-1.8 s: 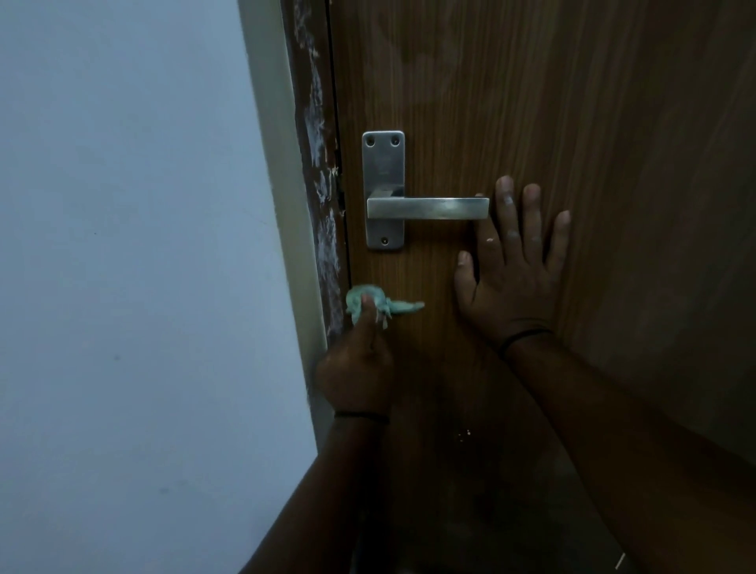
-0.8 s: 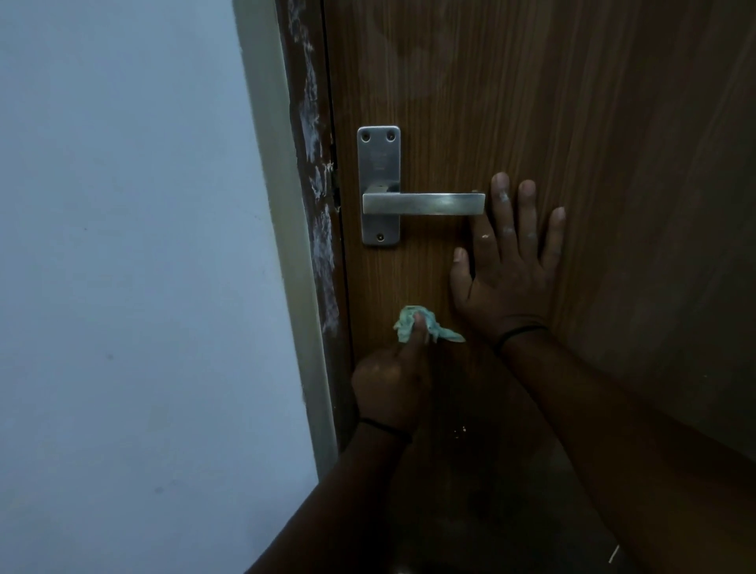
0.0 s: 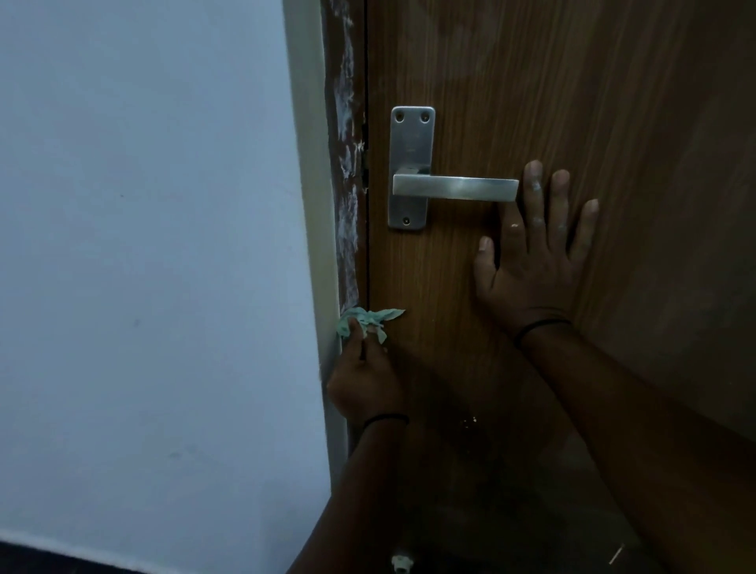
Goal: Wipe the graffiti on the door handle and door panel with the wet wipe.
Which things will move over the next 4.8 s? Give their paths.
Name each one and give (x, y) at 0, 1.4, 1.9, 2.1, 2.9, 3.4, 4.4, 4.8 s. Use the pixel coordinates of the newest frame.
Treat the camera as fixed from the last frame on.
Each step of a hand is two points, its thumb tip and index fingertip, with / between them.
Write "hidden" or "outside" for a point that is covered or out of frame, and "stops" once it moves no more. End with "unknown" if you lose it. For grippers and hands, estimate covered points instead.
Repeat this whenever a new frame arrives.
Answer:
light green wet wipe: (365, 322) (369, 260) (363, 261) (361, 196) (362, 305) (379, 323) (407, 233) (387, 210)
left hand: (366, 329)/(353, 318) (370, 271)/(357, 257) (358, 264)/(347, 255) (360, 203)/(342, 190) (357, 312)/(350, 303) (372, 326)/(370, 320) (393, 244)/(415, 231) (347, 215)/(377, 206)
right hand: (487, 235)/(516, 181) (466, 255)/(481, 201) (465, 255)/(480, 202) (466, 254)/(482, 200) (465, 256)/(480, 203) (464, 258)/(480, 202) (426, 240)/(412, 228) (414, 233)/(387, 208)

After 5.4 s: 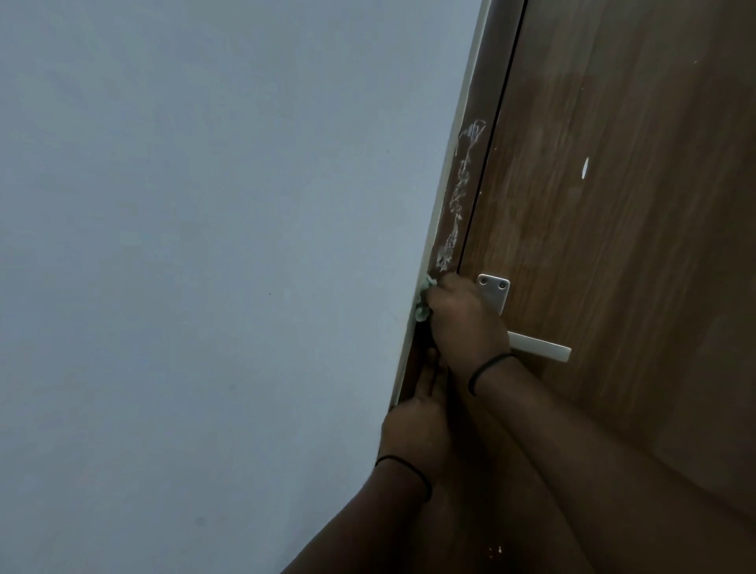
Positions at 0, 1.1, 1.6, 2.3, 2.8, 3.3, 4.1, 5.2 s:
light green wet wipe: (424, 297) (437, 278) (440, 250) (467, 162) (462, 169) (456, 174) (474, 103) (506, 179)
left hand: (439, 404)/(442, 357) (475, 346)/(449, 296) (489, 342)/(460, 287) (482, 347)/(453, 296) (534, 321)/(505, 261) (532, 301)/(507, 243) (529, 300)/(504, 238) (522, 307)/(502, 239)
right hand: (448, 318)/(437, 316) (461, 280)/(449, 283) (467, 263)/(452, 255) (488, 171)/(472, 160) (485, 171)/(464, 159) (477, 181)/(457, 175) (492, 128)/(478, 122) (523, 223)/(505, 185)

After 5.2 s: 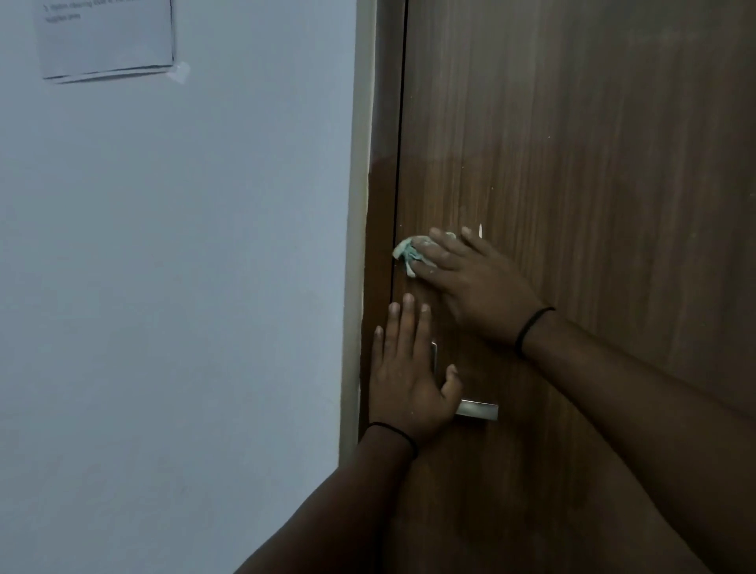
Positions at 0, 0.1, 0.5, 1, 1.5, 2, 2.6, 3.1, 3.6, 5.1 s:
light green wet wipe: (412, 252) (445, 239) (451, 260) (390, 191) (519, 284) (417, 301) (424, 305) (421, 379) (410, 399) (495, 434)
left hand: (451, 368)/(421, 305) (453, 368)/(423, 305) (453, 367)/(423, 306) (451, 365)/(423, 306) (447, 361)/(414, 309) (394, 395)/(378, 366) (389, 407)/(389, 405) (378, 395)/(383, 382) (368, 395)/(371, 384) (406, 444)/(410, 456)
right hand: (434, 290)/(414, 257) (468, 275)/(449, 239) (466, 295)/(451, 260) (392, 225)/(388, 189) (541, 327)/(517, 287) (435, 311)/(429, 299) (441, 303)/(429, 296) (437, 388)/(419, 367) (417, 420)/(407, 401) (499, 439)/(498, 425)

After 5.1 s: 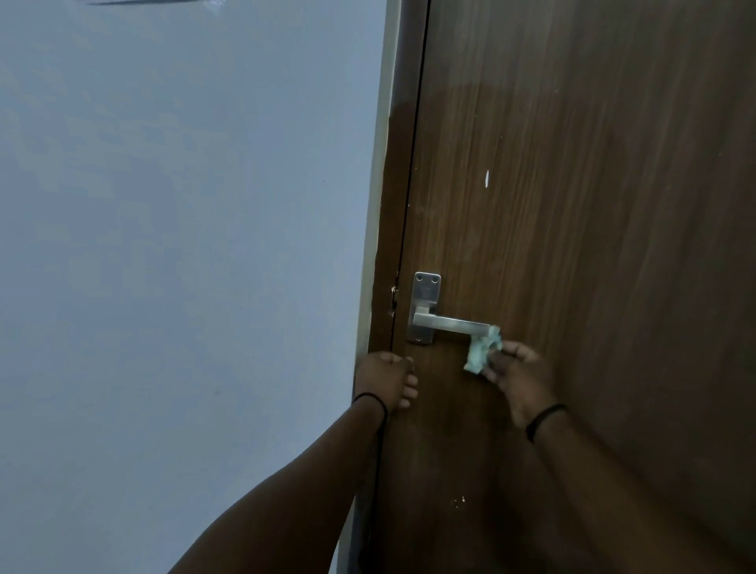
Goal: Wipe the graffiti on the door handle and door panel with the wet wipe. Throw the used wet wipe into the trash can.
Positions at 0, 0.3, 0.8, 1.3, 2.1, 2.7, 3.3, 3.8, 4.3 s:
light green wet wipe: (483, 350) (422, 333) (413, 294) (409, 341) (420, 363) (497, 382) (564, 379) (686, 433) outside
left hand: (409, 357)/(412, 367) (424, 327)/(424, 330) (412, 297)/(410, 288) (404, 341)/(402, 346) (385, 350)/(402, 359) (429, 374)/(436, 382) (557, 373)/(555, 356) (668, 428)/(664, 420) outside
right hand: (486, 354)/(486, 344) (425, 337)/(428, 334) (458, 370)/(452, 367) (456, 370)/(451, 360) (425, 360)/(427, 361) (501, 391)/(502, 385) (583, 382)/(565, 372) (692, 405)/(675, 413) outside

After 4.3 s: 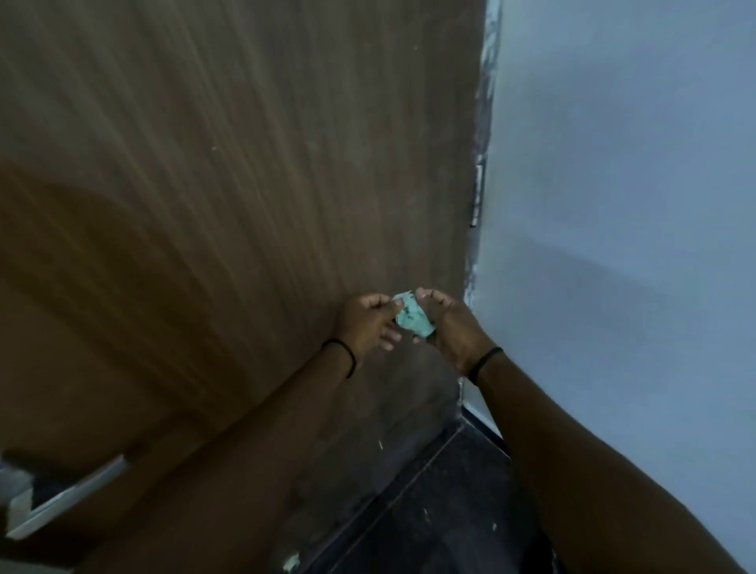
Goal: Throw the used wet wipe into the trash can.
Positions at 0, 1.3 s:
left hand: (399, 303)/(400, 307) (612, 520)/(612, 501)
right hand: (417, 294)/(405, 301) outside/(684, 573)

